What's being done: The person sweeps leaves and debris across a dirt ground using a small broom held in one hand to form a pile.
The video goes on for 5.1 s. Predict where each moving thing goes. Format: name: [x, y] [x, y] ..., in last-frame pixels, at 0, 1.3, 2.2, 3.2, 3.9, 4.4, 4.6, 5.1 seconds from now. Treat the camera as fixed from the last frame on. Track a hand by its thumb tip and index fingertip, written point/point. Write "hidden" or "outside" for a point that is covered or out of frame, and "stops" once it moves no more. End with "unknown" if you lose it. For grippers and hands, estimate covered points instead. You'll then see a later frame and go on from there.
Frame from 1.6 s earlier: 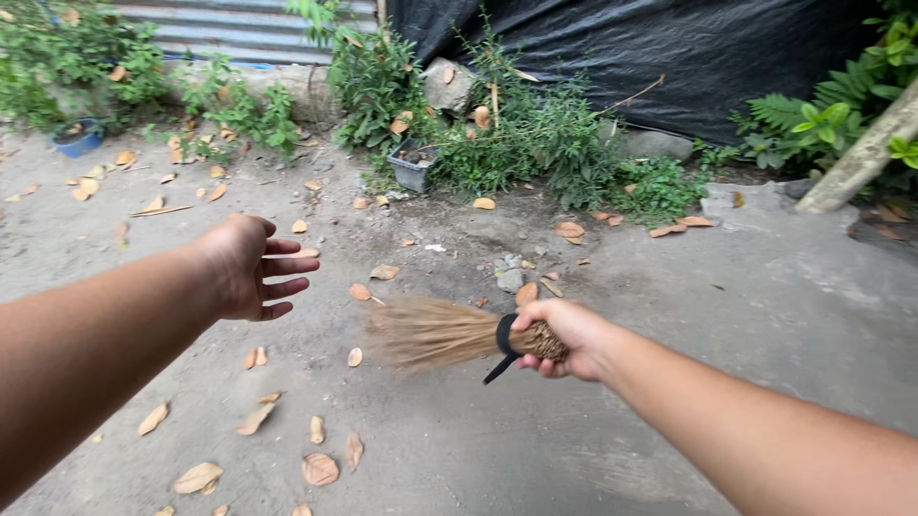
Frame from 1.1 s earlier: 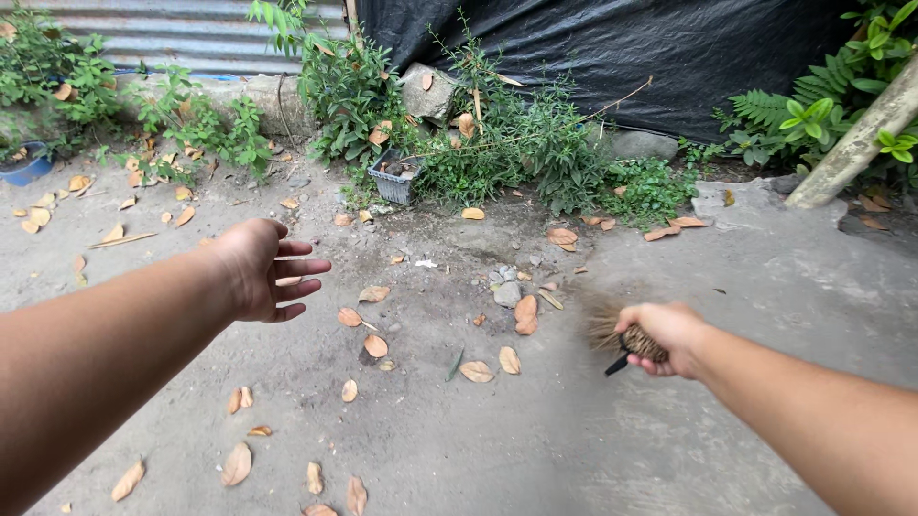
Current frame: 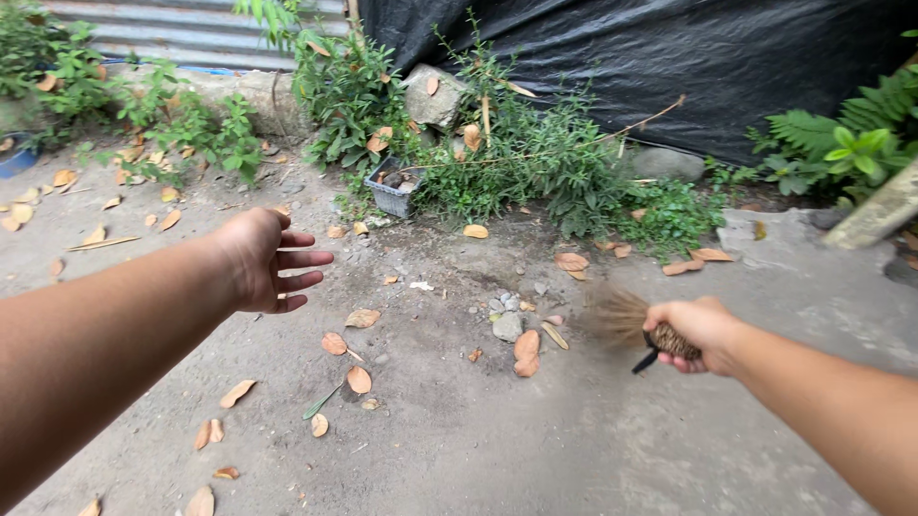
small stick broom with black strap: [643, 325] [517, 337] [670, 340] [841, 311] [670, 231] [828, 202] [842, 192] [769, 219]
left hand: [282, 224]/[311, 239] [288, 174]/[317, 192] [417, 131]/[439, 152] [533, 89]/[552, 110] [546, 59]/[563, 79] [587, 35]/[603, 58] [599, 35]/[614, 58] [578, 51]/[594, 69]
right hand: [643, 324]/[654, 333] [527, 335]/[535, 340] [629, 316]/[634, 329] [829, 300]/[836, 312] [708, 217]/[707, 227] [833, 201]/[838, 213] [841, 194]/[849, 206] [773, 223]/[782, 230]

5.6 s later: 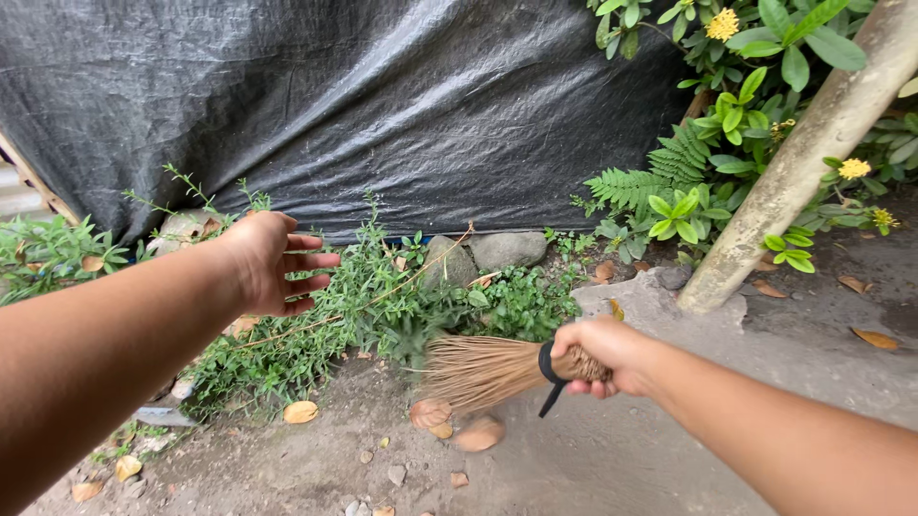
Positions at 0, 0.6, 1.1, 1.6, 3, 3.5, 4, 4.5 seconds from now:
small stick broom with black strap: [514, 367] [578, 362] [473, 404] [358, 403] [377, 423] [274, 456] [464, 467] [361, 445]
left hand: [287, 227]/[319, 245] [275, 239]/[304, 258] [142, 285]/[192, 304] [156, 280]/[201, 294] outside outside outside/[38, 333] outside/[46, 361]
right hand: [557, 349]/[562, 358] [586, 368]/[599, 369] [472, 418]/[484, 417] [429, 384]/[428, 386] [379, 430]/[393, 431] [328, 425]/[343, 429] [465, 457]/[482, 456] [414, 415]/[426, 422]

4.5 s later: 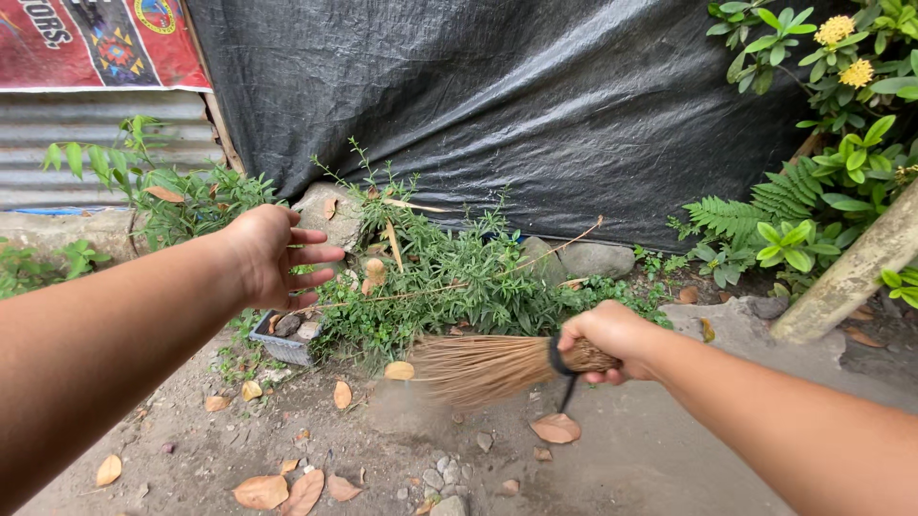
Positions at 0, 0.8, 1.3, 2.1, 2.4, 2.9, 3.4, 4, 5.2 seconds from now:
small stick broom with black strap: [514, 363] [556, 368] [467, 407] [379, 433] [426, 371] [230, 506] [362, 436] [176, 489] [355, 350]
long orange-brown leaf: [555, 427] [419, 438] hidden hidden hidden hidden hidden hidden hidden
left hand: [291, 221]/[323, 239] [311, 200]/[343, 219] [205, 223]/[252, 241] [27, 265]/[95, 282] outside/[43, 301] outside outside outside outside/[10, 327]
right hand: [564, 344]/[572, 353] [600, 350]/[609, 355] [522, 378]/[529, 389] [441, 379]/[445, 394] [449, 341]/[461, 349] [318, 421]/[324, 436] [335, 397]/[353, 397] [259, 402]/[267, 424] [359, 310]/[374, 316]

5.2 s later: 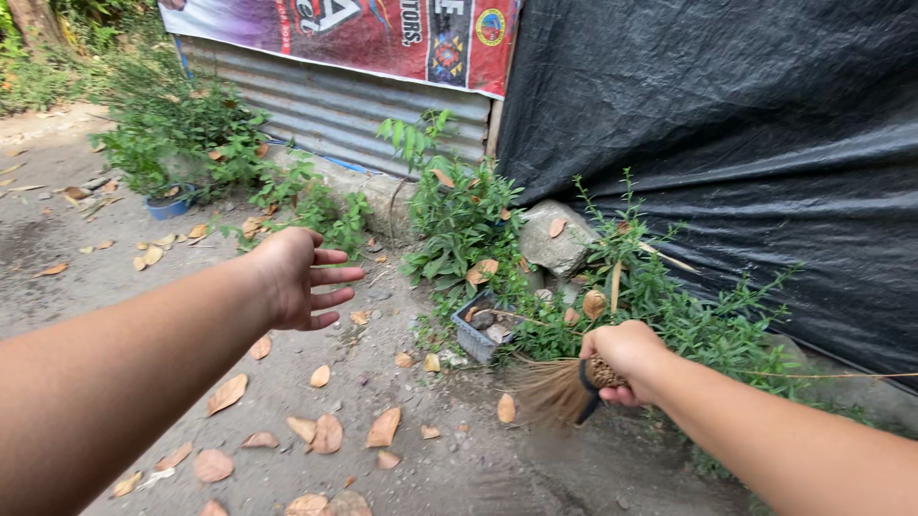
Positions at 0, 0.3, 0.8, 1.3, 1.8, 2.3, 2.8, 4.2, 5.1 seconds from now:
small stick broom with black strap: [567, 384] [653, 387] [395, 371] [512, 353] [322, 371] [431, 300] [350, 302] [417, 247] [313, 235]
small orange leaf: [505, 409] [505, 409] [413, 409] [356, 439] [356, 439] hidden hidden hidden hidden
left hand: [313, 243]/[343, 259] [371, 256]/[393, 271] [298, 251]/[324, 268] [251, 254]/[278, 266] [178, 260]/[206, 272] [201, 239]/[231, 252] [194, 223]/[224, 233] [167, 206]/[199, 216] [302, 223]/[313, 247]
right hand: [585, 347]/[597, 359] [652, 358]/[666, 372] [466, 338]/[467, 352] [498, 331]/[511, 338] [373, 336]/[377, 348] [435, 279]/[444, 287] [396, 269]/[400, 278] [418, 237]/[427, 244] [311, 204]/[302, 225]

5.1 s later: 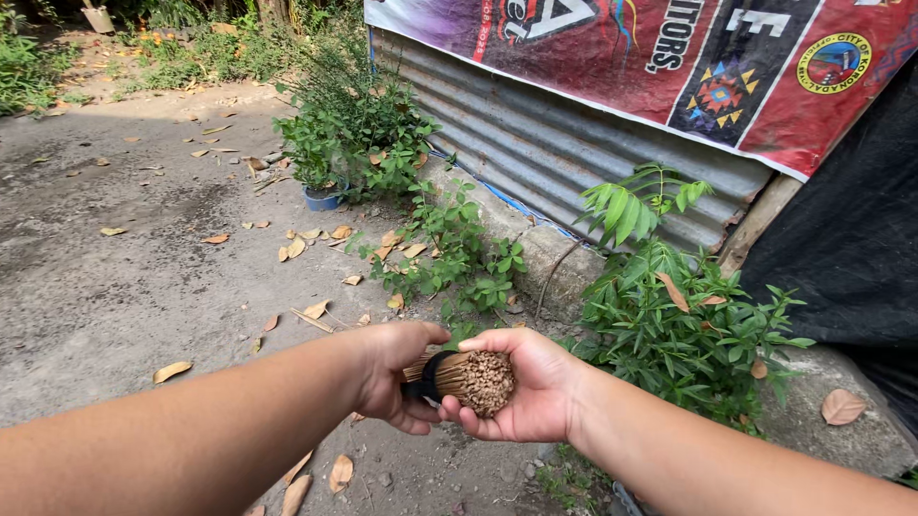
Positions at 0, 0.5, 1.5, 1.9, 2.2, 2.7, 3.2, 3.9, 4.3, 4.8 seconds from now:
small stick broom with black strap: [452, 377] [524, 326] [547, 317] [579, 310] [551, 329] [602, 291] [539, 331] [498, 325] [529, 324] [679, 327]
left hand: [443, 339]/[448, 377] [512, 302]/[522, 326] [465, 271]/[471, 292] [467, 268]/[471, 288] [449, 269]/[454, 290] [473, 254]/[479, 275] [423, 273]/[432, 294] [392, 236]/[402, 259] [378, 230]/[390, 254] [487, 202]/[492, 226]
right hand: [465, 343]/[443, 372] [515, 302]/[509, 320] [579, 323]/[575, 326] [617, 327]/[620, 325] [571, 345]/[573, 344] [646, 290]/[645, 291] [551, 348]/[555, 348] [509, 333]/[515, 332] [557, 327]/[559, 323] [743, 304]/[743, 311]

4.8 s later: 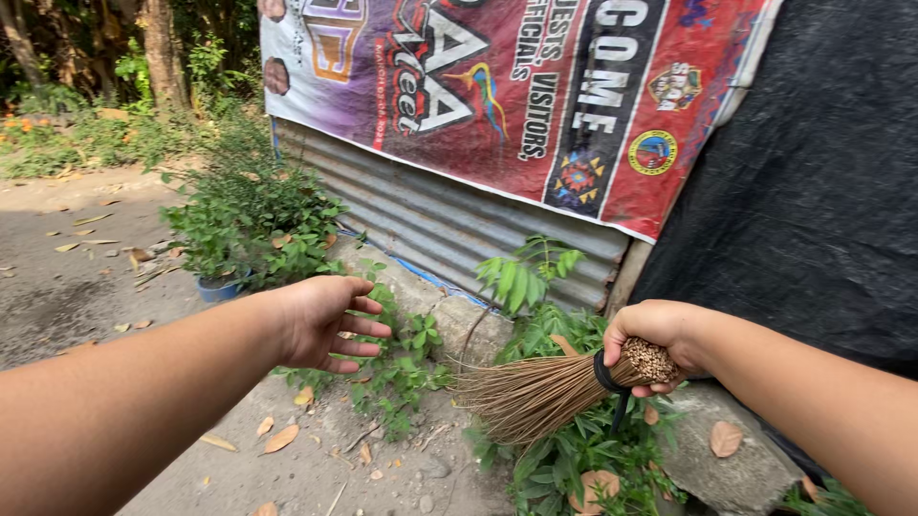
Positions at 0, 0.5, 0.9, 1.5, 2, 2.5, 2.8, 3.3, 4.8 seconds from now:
small stick broom with black strap: [562, 387] [519, 425] [431, 440] [290, 501] [380, 453] [271, 431] [362, 366] [396, 359] [291, 367]
left hand: [368, 288]/[375, 311] [380, 282]/[389, 305] [212, 354]/[227, 379] [122, 389]/[145, 416] [83, 413]/[108, 440] [93, 378]/[118, 404] [120, 366]/[142, 388] [157, 363]/[175, 383] [94, 376]/[116, 395]
right hand: [609, 358]/[612, 364] [574, 407]/[577, 407] [459, 438]/[464, 436] [355, 475]/[357, 475] [387, 464]/[396, 461] [304, 432]/[312, 431] [375, 371]/[384, 372] [404, 357]/[410, 356] [326, 364]/[329, 364]

